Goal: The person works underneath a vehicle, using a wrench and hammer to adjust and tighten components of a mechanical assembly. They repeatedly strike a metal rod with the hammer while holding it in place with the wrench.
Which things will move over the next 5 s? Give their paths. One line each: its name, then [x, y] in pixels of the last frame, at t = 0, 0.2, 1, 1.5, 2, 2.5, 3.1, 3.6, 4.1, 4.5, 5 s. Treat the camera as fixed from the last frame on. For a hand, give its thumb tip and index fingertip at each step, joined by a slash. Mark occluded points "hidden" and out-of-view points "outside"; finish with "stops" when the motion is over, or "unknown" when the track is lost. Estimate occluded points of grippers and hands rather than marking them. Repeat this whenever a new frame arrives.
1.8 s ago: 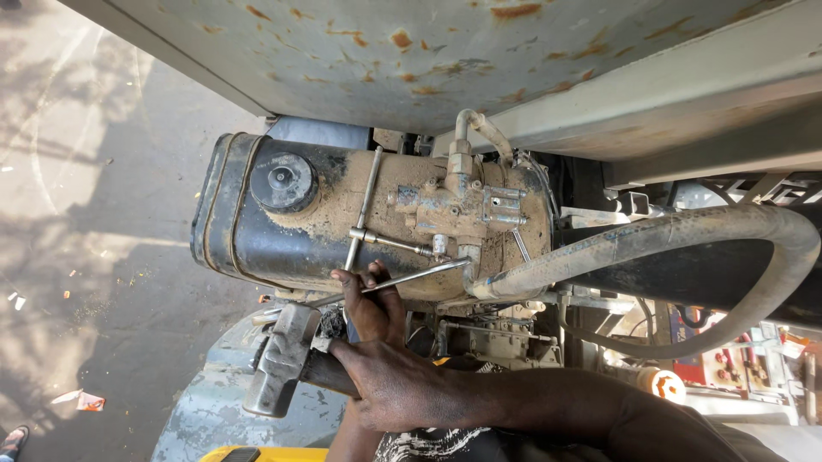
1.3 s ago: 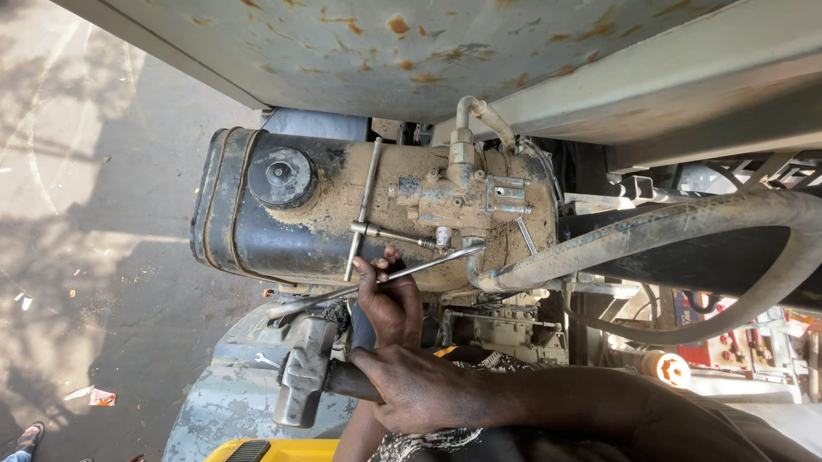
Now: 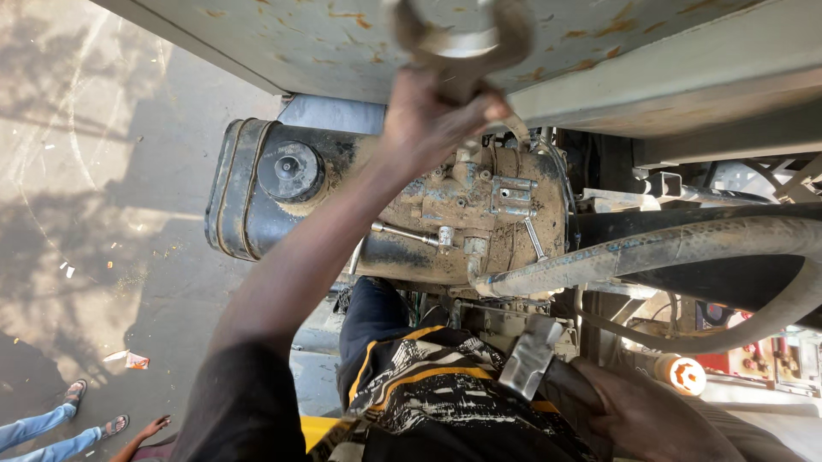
large silver open-ended wrench: [459, 77] [525, 51] [613, 66] [573, 117] [635, 80] [601, 160] [580, 170] [564, 150] [559, 161] [540, 156] [539, 153]
short-handled sledge hammer: [555, 377] [571, 365] [627, 302] [675, 252] [703, 224] [716, 253] [702, 256] [688, 232] [691, 176] [683, 171] [771, 158]
left hand: [492, 109]/[484, 103] [566, 68]/[543, 87] [633, 85]/[592, 88] [622, 124]/[585, 125] [646, 119]/[653, 74] [645, 166]/[679, 156] [630, 168]/[629, 169] [608, 150]/[607, 161] [598, 158]/[598, 162] [575, 160]/[582, 155] [582, 153]/[579, 156]
right hand: [586, 422]/[572, 390] [584, 410]/[576, 376] [607, 336]/[617, 294] [662, 262]/[656, 266] [651, 246]/[671, 229] [697, 278]/[684, 248] [655, 264]/[674, 252] [648, 253]/[664, 235] [657, 200]/[680, 180] [649, 191]/[671, 170] [695, 175]/[723, 157]

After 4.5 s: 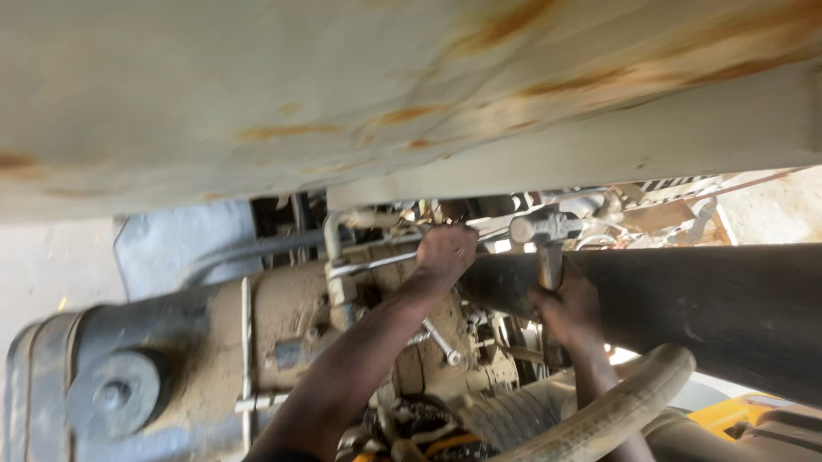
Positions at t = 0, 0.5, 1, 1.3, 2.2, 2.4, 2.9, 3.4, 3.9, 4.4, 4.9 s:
large silver open-ended wrench: [424, 253] [422, 248] [427, 255] [419, 248] [439, 260] [418, 249] [440, 236] [435, 245] [435, 241] stops
short-handled sledge hammer: [551, 261] [615, 245] [674, 273] [520, 229] [664, 299] [523, 251] [573, 234] [652, 290] [641, 266] [634, 256] [617, 271]
left hand: [457, 246]/[461, 241] [461, 237]/[459, 239] [461, 257]/[454, 251] [435, 230]/[446, 235] [469, 260]/[460, 255] [457, 243]/[449, 241] [468, 236]/[461, 243] [452, 240]/[450, 243] [452, 237]/[452, 237] [438, 246]/[450, 229] [448, 227]/[453, 232]
right hand: [530, 289]/[541, 260] [562, 271]/[578, 247] [544, 231]/[558, 215] [508, 254]/[528, 234] [501, 266]/[514, 258] [504, 278]/[518, 274] [557, 275]/[560, 262] [568, 267]/[570, 258] [538, 256]/[546, 255] [580, 272]/[585, 271] [589, 272]/[593, 273]

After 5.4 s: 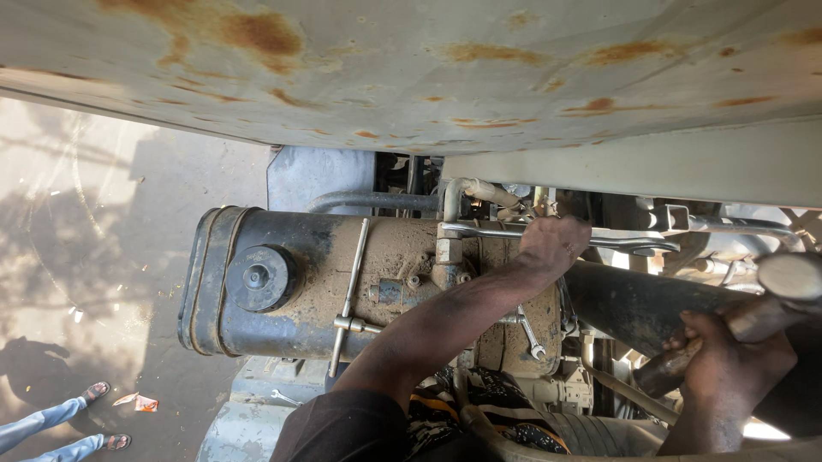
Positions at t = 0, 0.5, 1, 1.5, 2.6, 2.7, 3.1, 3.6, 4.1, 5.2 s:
large silver open-ended wrench: [552, 237] [551, 238] [552, 241] [540, 237] [546, 233] [546, 255] [567, 265] [559, 236] [546, 238] [552, 226]
short-handled sledge hammer: [751, 321] [716, 287] [706, 301] [758, 298] [761, 280] [820, 314] [643, 293] [790, 334] [745, 314] [781, 274]
left hand: [569, 244]/[566, 237] [561, 235]/[560, 236] [559, 247]/[564, 235] [544, 246]/[552, 232] [568, 258]/[570, 249] [566, 255]/[571, 244] [563, 259]/[574, 252] [565, 236]/[570, 231] [556, 238]/[557, 238] [554, 239]/[571, 229]
right hand: [696, 313]/[706, 319] [666, 298]/[690, 299] [663, 321]/[689, 299] [710, 318]/[711, 291] [700, 315]/[705, 313] [752, 319]/[758, 314] [607, 300]/[605, 307] [722, 345]/[730, 340] [694, 333]/[700, 325] [710, 284]/[714, 286]

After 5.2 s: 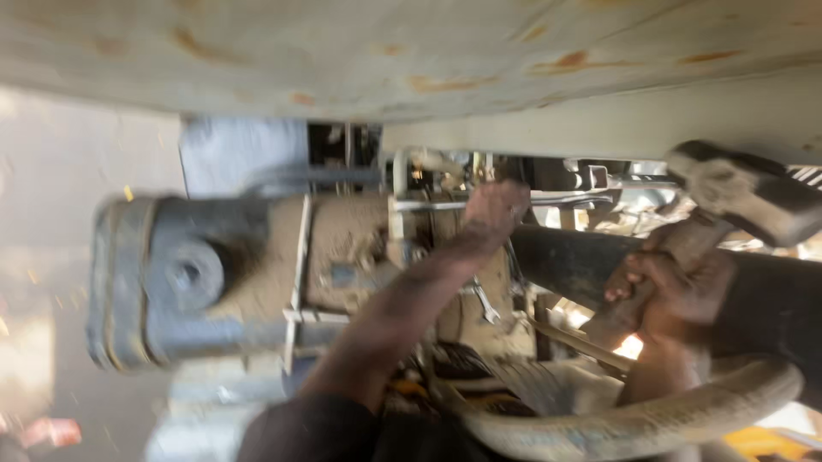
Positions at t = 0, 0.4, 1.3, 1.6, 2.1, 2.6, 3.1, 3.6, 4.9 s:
large silver open-ended wrench: [498, 203] [496, 204] [492, 215] [472, 223] [493, 217] [505, 226] [504, 218] [501, 205] [503, 221]
short-handled sledge hammer: [700, 236] [628, 234] [756, 300] [594, 273] [605, 246] [711, 289] [736, 310] [600, 250] [645, 260]
left hand: [501, 215]/[516, 205] [513, 211]/[516, 201] [491, 212]/[504, 210] [495, 212]/[497, 207] [491, 222]/[512, 214] [491, 226]/[507, 218] [495, 223]/[509, 209] [489, 223]/[505, 206] [510, 217]/[507, 218]
right hand: [642, 249]/[645, 251] [627, 254]/[620, 258] [666, 272]/[675, 265] [567, 301]/[562, 300] [576, 266]/[578, 272] [647, 283]/[647, 281] [697, 293]/[690, 293] [578, 275]/[582, 269] [609, 272]/[616, 265]

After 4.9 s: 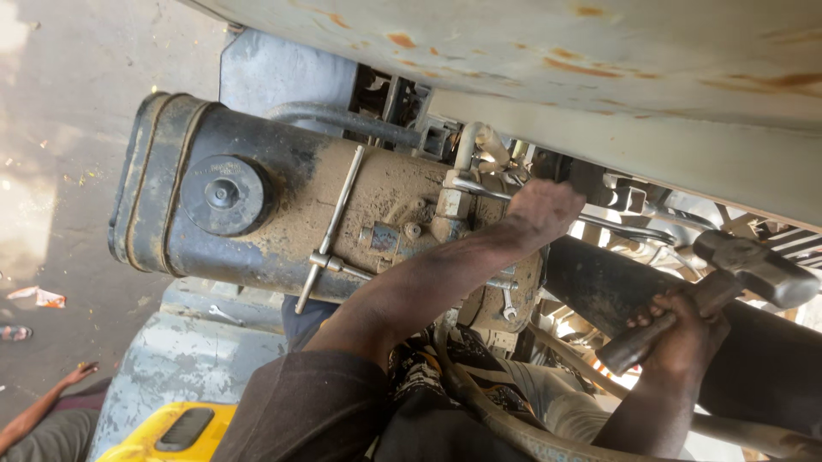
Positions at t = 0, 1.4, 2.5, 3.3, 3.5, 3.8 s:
large silver open-ended wrench: [555, 210] [567, 210] [569, 210] [596, 237] [638, 295] [520, 280]
short-handled sledge hammer: [713, 293] [585, 264] [610, 261] [591, 273] [571, 330] [585, 331]
left hand: [565, 208]/[559, 208] [573, 206]/[558, 216] [579, 200]/[568, 210] [601, 235]/[593, 235] [637, 284]/[642, 279] [533, 266]/[511, 270]
right hand: [666, 295]/[675, 290] [594, 263]/[590, 261] [609, 265]/[605, 264] [592, 272]/[589, 270] [598, 288]/[591, 291] [580, 319]/[587, 311]

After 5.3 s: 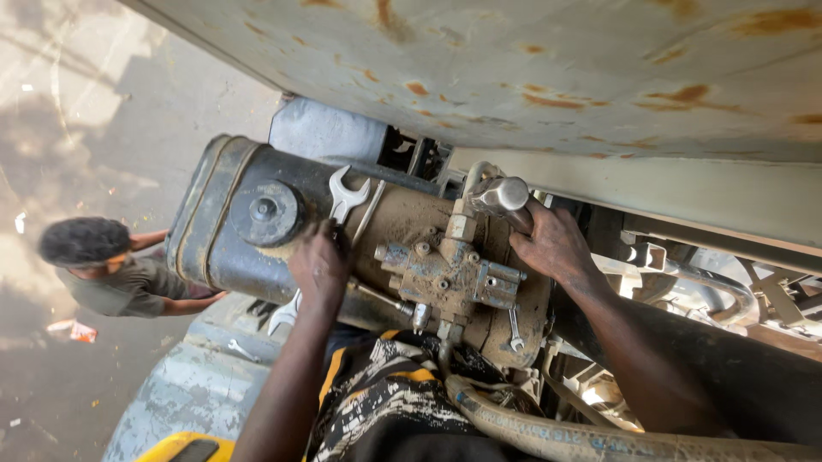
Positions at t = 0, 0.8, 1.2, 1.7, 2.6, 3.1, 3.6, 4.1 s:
large silver open-ended wrench: [319, 250] [331, 237] stops
short-handled sledge hammer: [516, 214] [520, 203] [518, 204] [506, 196] [502, 202] [507, 206] [506, 204] [540, 231]
left hand: [344, 235]/[341, 230] [474, 244]/[462, 220] [475, 241]/[462, 212] [474, 236]/[462, 216] [475, 235]/[465, 220] [472, 236]/[463, 219] [476, 236]/[461, 215] [356, 195]/[351, 183]

